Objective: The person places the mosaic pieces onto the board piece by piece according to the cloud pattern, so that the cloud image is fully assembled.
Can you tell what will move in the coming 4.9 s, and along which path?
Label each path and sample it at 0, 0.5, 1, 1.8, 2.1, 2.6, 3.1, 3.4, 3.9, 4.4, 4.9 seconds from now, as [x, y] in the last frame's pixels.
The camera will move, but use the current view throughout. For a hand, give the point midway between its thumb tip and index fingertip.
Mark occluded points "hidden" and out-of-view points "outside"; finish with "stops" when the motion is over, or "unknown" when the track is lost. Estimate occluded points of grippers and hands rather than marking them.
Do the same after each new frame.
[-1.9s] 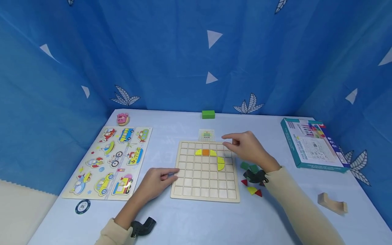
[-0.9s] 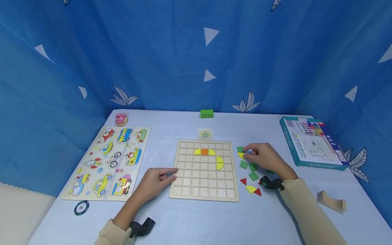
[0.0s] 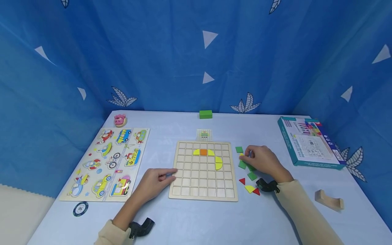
yellow quarter-circle tile: [241, 156] [241, 157] [242, 157] [231, 155] [211, 155] [189, 156] stops
right hand: [244, 159] [242, 159] [243, 159] [233, 157] [211, 158] [189, 158] [187, 159] [187, 159] [197, 153] [240, 174] [250, 193]

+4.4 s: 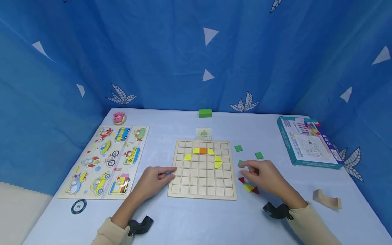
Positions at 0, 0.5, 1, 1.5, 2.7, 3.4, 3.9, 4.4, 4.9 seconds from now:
yellow quarter-circle tile: [249, 188] [248, 187] [246, 186] [222, 181] [187, 166] [187, 167] [187, 164] [182, 165] [182, 164]
right hand: [240, 173] [250, 192] [248, 191] [222, 184] [186, 166] [182, 170] [186, 168] [181, 168] [174, 166]

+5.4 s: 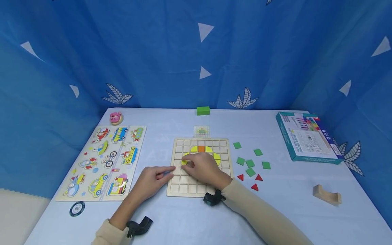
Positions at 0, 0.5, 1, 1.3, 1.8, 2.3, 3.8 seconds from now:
green square tile: [266, 165] [266, 165] [266, 165] [266, 165] [266, 165] [266, 164] [242, 160]
right hand: [180, 165] [183, 165] [189, 157] [216, 148] [261, 163] [265, 166] [246, 164]

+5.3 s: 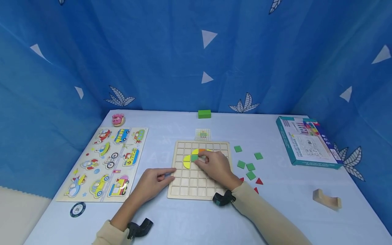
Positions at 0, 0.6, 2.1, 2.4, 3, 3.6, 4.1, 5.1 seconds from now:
green square tile: [251, 167] [251, 167] [251, 167] [251, 166] [242, 159] [204, 158] stops
right hand: [196, 160] [210, 158] [255, 169] [255, 170] [245, 161] [206, 159] [203, 159] [209, 153]

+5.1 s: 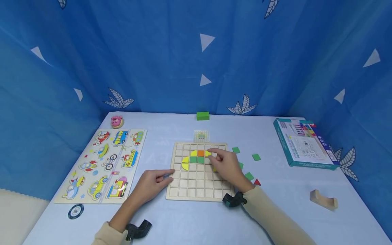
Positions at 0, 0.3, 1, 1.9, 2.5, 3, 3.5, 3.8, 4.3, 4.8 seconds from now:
green square tile: [249, 176] [249, 176] [249, 176] [248, 175] [246, 174] [231, 170] [212, 162] [208, 160] stops
right hand: [208, 155] [224, 155] [252, 177] [249, 178] [247, 176] [231, 172] [211, 163] [208, 161] [208, 161] [215, 159]

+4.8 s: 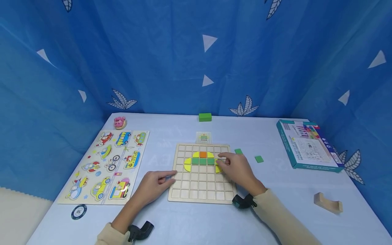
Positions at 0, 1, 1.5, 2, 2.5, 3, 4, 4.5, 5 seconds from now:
green square tile: [242, 167] [242, 167] [241, 167] [242, 166] [238, 165] [222, 168] [211, 168] stops
right hand: [217, 161] [245, 171] [245, 171] [245, 170] [241, 169] [224, 171] [211, 170] [222, 163] [252, 157]

